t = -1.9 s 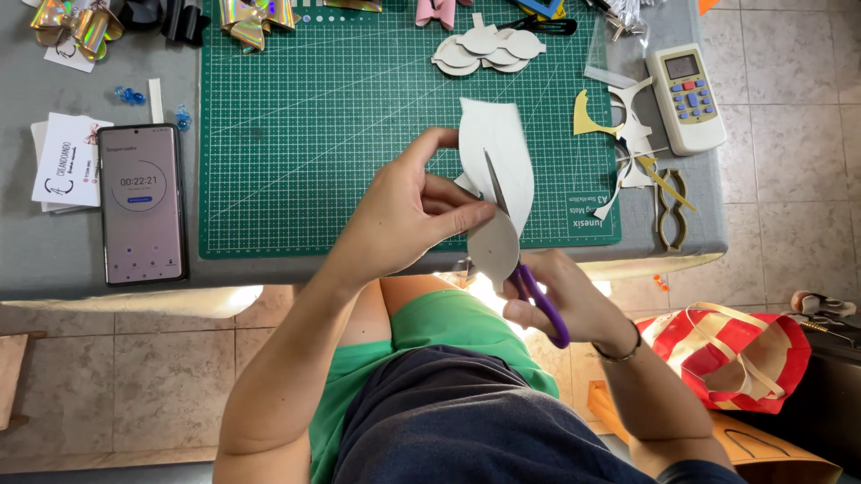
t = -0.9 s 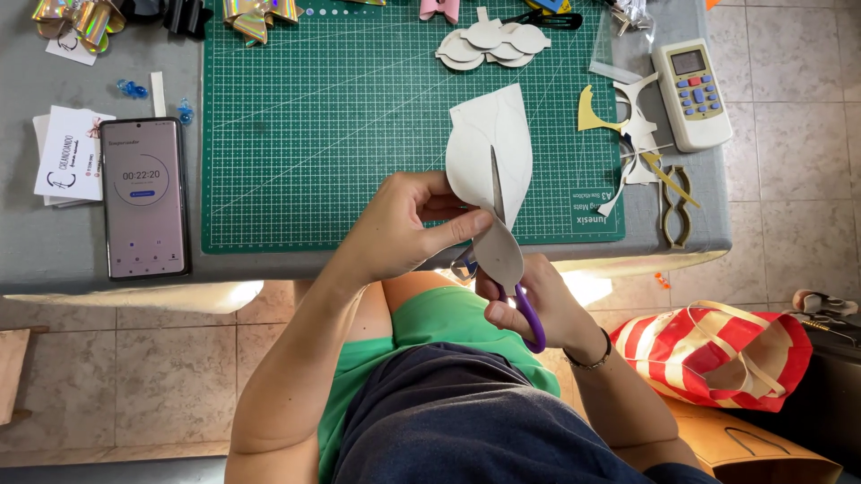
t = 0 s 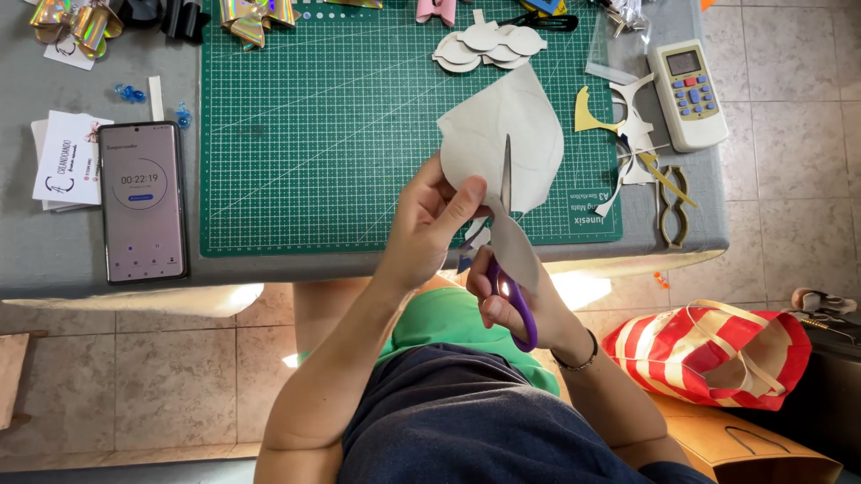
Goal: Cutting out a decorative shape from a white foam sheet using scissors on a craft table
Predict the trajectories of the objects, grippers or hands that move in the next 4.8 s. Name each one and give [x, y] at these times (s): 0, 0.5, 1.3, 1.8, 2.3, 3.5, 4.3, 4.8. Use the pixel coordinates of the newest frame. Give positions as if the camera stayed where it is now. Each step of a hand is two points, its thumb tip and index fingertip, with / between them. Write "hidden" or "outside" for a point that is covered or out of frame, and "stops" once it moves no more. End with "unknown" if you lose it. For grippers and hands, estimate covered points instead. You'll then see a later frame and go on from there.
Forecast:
purple-handled scissors: [507, 269] [505, 257] [515, 242] [515, 238] [512, 236] [519, 238] [523, 245] [527, 252]
white foam sheet: [504, 145] [509, 150] [514, 154] [518, 157] [521, 162] [536, 177] [546, 192] [547, 197]
white bow-shaped foam cutout: [499, 212] [505, 214] [509, 225] [506, 229] [499, 231] [494, 236] stops
left hand: [481, 182]/[487, 171] [482, 201]/[487, 193] [491, 198]/[494, 196] [487, 182]/[488, 197] [487, 189]/[479, 216] [489, 201]/[478, 220] stops
right hand: [476, 309]/[481, 296] [482, 304]/[469, 285] [491, 311]/[480, 292] [483, 314]/[474, 290] [483, 303]/[470, 286] [496, 307]/[506, 331] [503, 309]/[499, 316] [507, 306]/[526, 310]

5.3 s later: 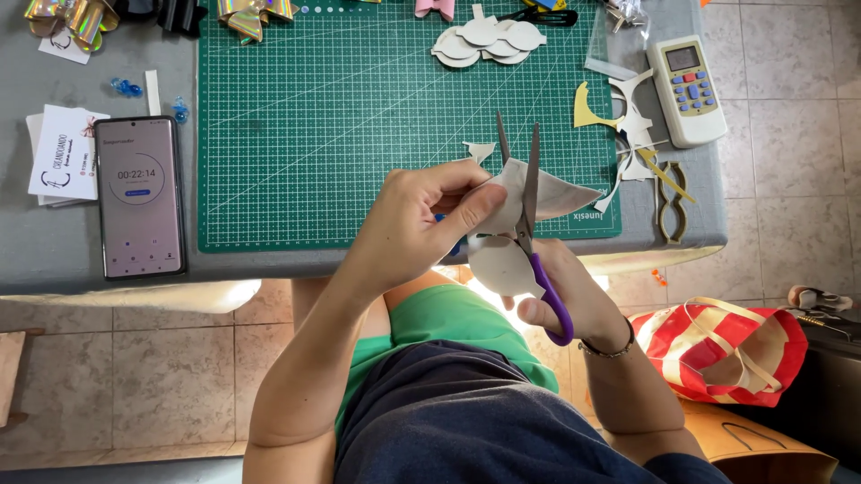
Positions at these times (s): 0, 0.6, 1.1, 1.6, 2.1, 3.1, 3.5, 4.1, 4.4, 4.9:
purple-handled scissors: [527, 245] [531, 244] [535, 243] [525, 242] [519, 244] [528, 227] [527, 205] [603, 237] [600, 234] [546, 209]
white foam sheet: [549, 195] [539, 193] [540, 195] [549, 192] [545, 196] [488, 209] [496, 178] [509, 156] [509, 156] [483, 167]
white bow-shaped foam cutout: [496, 235] [484, 217] [481, 224] [501, 220] [503, 224] [458, 182] [456, 156] [479, 61] [488, 20] [488, 20]
left hand: [501, 189]/[493, 219] [495, 186]/[490, 214] [494, 190]/[489, 214] [510, 182]/[513, 200] [507, 187]/[511, 213] [490, 167]/[489, 180] [481, 142]/[479, 155] [555, 5]/outside [531, 171]/[477, 122] [483, 203]/[461, 222]
right hand: [514, 308]/[508, 295] [514, 308]/[530, 293] [516, 310]/[538, 294] [498, 308]/[503, 296] [490, 306]/[480, 289] [506, 282]/[517, 268] [504, 253]/[524, 260] [566, 272]/[577, 285] [558, 275]/[567, 284] [509, 239]/[510, 232]

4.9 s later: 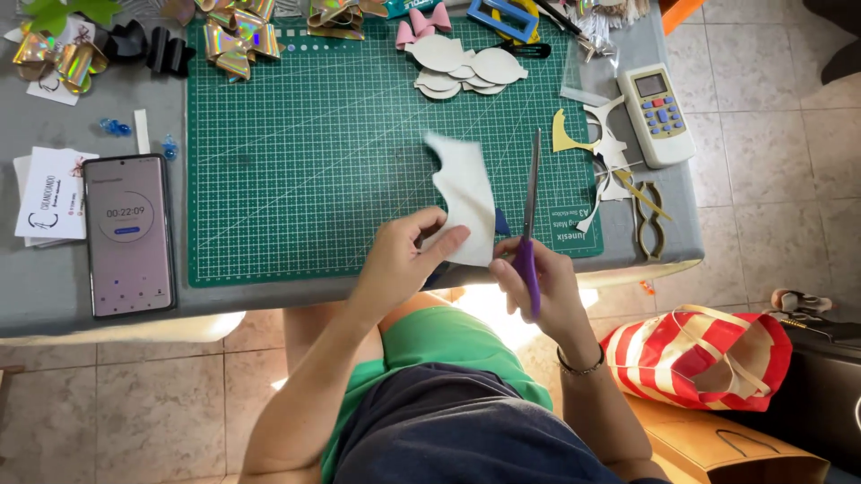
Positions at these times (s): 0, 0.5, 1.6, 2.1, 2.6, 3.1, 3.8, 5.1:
purple-handled scissors: [527, 235] [508, 285] [486, 294] [489, 293] [489, 288] [490, 286] [494, 283] [500, 287]
white foam sheet: [464, 199] [440, 193] [457, 206] [452, 197] [415, 200] [414, 202] [425, 195] [441, 192]
left hand: [465, 233]/[445, 251] [456, 220]/[448, 231] [460, 249]/[454, 255] [479, 221]/[453, 201] [471, 236]/[431, 226] [468, 238]/[427, 226] [472, 247]/[427, 226] [476, 244]/[419, 177]
right hand: [493, 267]/[494, 258] [478, 326]/[486, 319] [458, 348]/[477, 340] [461, 344]/[479, 341] [474, 346]/[464, 328] [469, 340]/[471, 333] [469, 340]/[473, 327] [477, 349]/[490, 340]

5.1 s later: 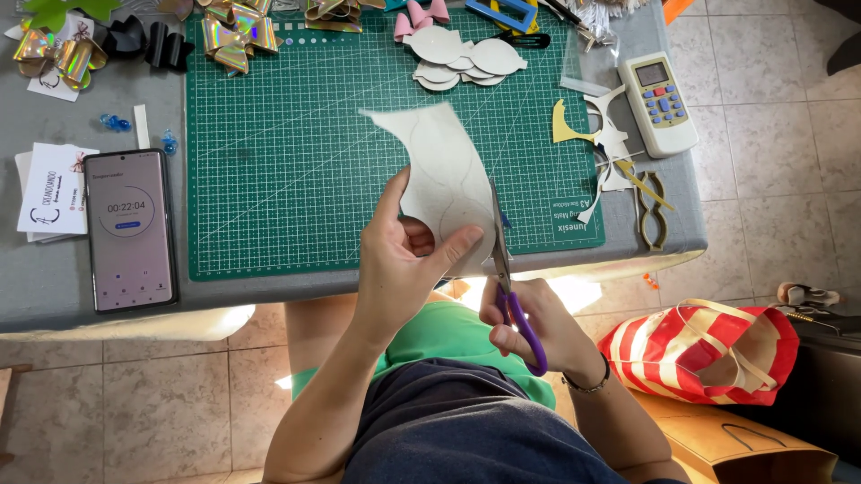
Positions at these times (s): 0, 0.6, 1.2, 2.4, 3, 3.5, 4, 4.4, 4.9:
white foam sheet: [445, 181] [456, 183] [467, 189] [487, 201] [485, 204] [471, 217] [465, 231] [469, 231] [473, 231]
left hand: [480, 233]/[423, 168] [491, 248]/[439, 166] [484, 253]/[443, 173] [485, 253]/[472, 178] [480, 257]/[471, 181] [473, 240]/[453, 184] [473, 251]/[451, 199] [475, 253]/[450, 198] [481, 259]/[461, 197]
right hand: [482, 338]/[494, 330] [493, 339]/[503, 326] [498, 352]/[498, 322] [512, 346]/[512, 315] [513, 343]/[529, 318] [496, 340]/[506, 322] [483, 343]/[487, 340] [479, 338]/[491, 350] [474, 334]/[491, 347]

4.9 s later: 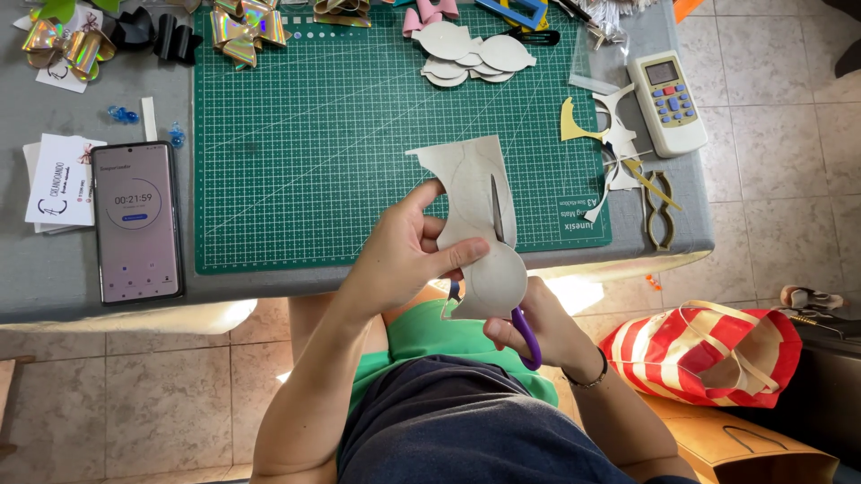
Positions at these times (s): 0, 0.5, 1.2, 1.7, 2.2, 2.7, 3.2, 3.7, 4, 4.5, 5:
purple-handled scissors: [507, 273] [506, 262] [502, 262] [505, 255] [505, 249] [507, 258] [509, 261] [510, 259] [512, 257] [511, 257] [518, 261]
white foam sheet: [479, 226] [480, 239] [486, 251] [483, 244] [482, 243] [480, 246] [475, 246] [469, 239] stops
left hand: [487, 254]/[467, 191] [484, 215]/[438, 264] [483, 226]/[453, 275] [484, 216]/[443, 269] [482, 215]/[440, 269] [492, 215]/[423, 261] [489, 218]/[415, 259] [491, 221]/[426, 259] [490, 224]/[420, 259] [491, 220]/[426, 258] [489, 228]/[438, 268]
right hand: [478, 329]/[495, 343] [470, 317]/[482, 319] [454, 306]/[463, 315] [457, 304]/[464, 312] [470, 317]/[472, 312] [483, 322]/[489, 305] [487, 314]/[500, 309] [476, 305]/[488, 298] [482, 304]/[496, 303] [478, 309]/[490, 296] [492, 310]/[515, 310]

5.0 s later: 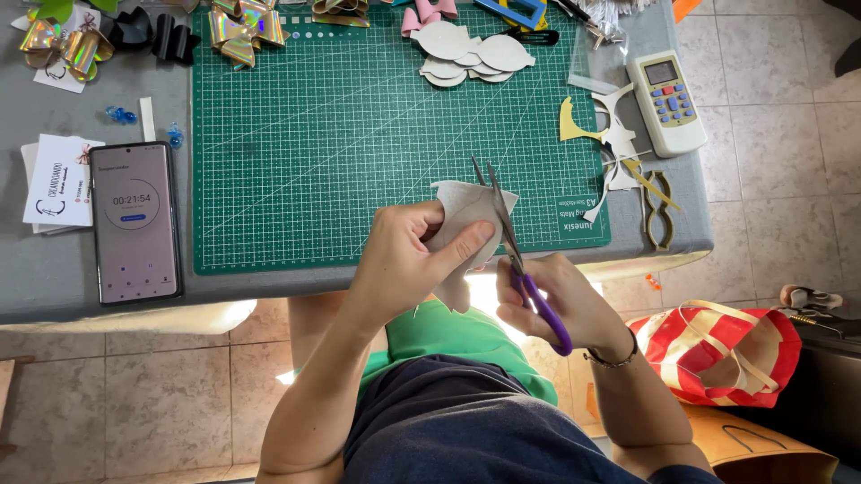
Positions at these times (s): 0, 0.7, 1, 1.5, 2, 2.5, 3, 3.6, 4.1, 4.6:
purple-handled scissors: [517, 262] [519, 263] [522, 261] [515, 261] [513, 259] [516, 258] [526, 258] [525, 252] [550, 239] [505, 254]
white foam sheet: [465, 235] [470, 243] [471, 242] [488, 250] [487, 256] [459, 242] [455, 241] [459, 221] [475, 185] [433, 125]
left hand: [488, 230]/[437, 270] [490, 227]/[427, 266] [492, 230]/[439, 265] [505, 213]/[491, 233] [509, 215]/[492, 238] [485, 217]/[472, 225] [485, 223]/[478, 222] [498, 271]/[479, 303] [488, 234]/[464, 196] [459, 135]/[451, 150]
right hand: [491, 311]/[514, 311] [499, 311]/[520, 303] [505, 309]/[529, 304] [478, 313]/[497, 314] [473, 306]/[496, 304] [494, 317]/[510, 298] [509, 309]/[532, 302] [505, 296]/[522, 305] [523, 286]/[527, 294] [482, 286]/[481, 296]

